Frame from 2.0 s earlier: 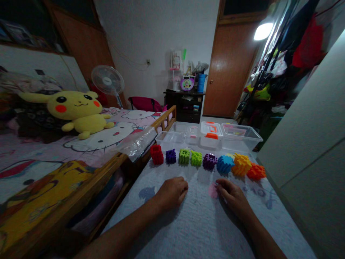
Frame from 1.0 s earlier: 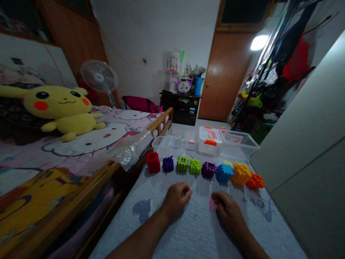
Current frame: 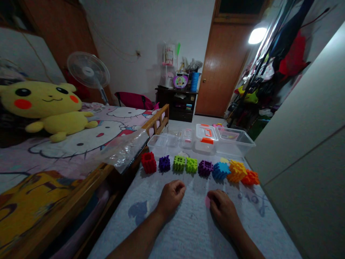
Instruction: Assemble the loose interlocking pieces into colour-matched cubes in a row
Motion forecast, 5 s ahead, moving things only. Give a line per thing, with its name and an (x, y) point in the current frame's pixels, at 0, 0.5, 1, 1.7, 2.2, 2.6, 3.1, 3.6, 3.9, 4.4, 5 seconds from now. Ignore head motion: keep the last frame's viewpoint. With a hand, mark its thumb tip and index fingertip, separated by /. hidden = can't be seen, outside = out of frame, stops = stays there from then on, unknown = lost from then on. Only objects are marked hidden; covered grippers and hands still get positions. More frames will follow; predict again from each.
left hand: (184, 188)/(185, 193) (183, 186)/(183, 190) (183, 187)/(183, 191) (181, 185)/(183, 188) (188, 182)/(191, 185) stops
right hand: (213, 201)/(208, 199) (212, 202)/(207, 201) (212, 202)/(207, 201) (212, 202)/(207, 201) (202, 172)/(195, 168) (184, 149)/(180, 146) (177, 136)/(177, 138) unknown

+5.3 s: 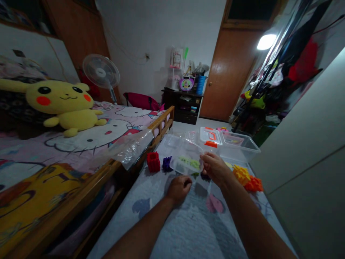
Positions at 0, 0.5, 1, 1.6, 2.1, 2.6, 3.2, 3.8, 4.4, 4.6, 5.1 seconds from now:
small clear plastic tub: (187, 160) (205, 198) (201, 201) (198, 203) stops
small indigo interlocking cube: (167, 164) (167, 164) (167, 164) (167, 164) hidden hidden hidden (203, 202) (200, 204) (201, 205) (196, 204)
left hand: (190, 185)/(193, 187) (190, 180)/(192, 181) (187, 200)/(194, 184) (173, 199)/(180, 177) (169, 171)/(177, 151) unknown
right hand: (198, 155)/(203, 159) (218, 191)/(222, 196) (215, 209)/(210, 183) (202, 218)/(206, 184) (204, 223)/(207, 183) (204, 220)/(208, 183) (204, 219)/(207, 183) stops

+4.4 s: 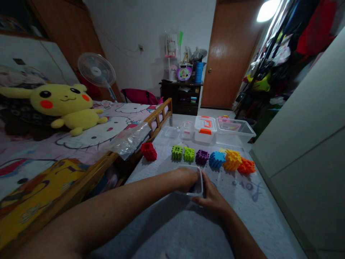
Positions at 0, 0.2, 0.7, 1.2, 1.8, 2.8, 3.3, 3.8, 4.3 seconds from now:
small clear plastic tub: (189, 184) (189, 184) (189, 184) (189, 184) (187, 185) (142, 176) (139, 176) stops
small indigo interlocking cube: (192, 186) (193, 187) (187, 186) (188, 185) (186, 186) (144, 176) (146, 172) (145, 174) (143, 176)
left hand: (189, 191)/(197, 182) (191, 191)/(197, 181) (185, 189)/(194, 181) (189, 176)/(195, 173) (186, 205)/(190, 164) (138, 185)/(149, 162) (156, 180)/(153, 179) (145, 185)/(148, 187) (141, 188)/(144, 189)

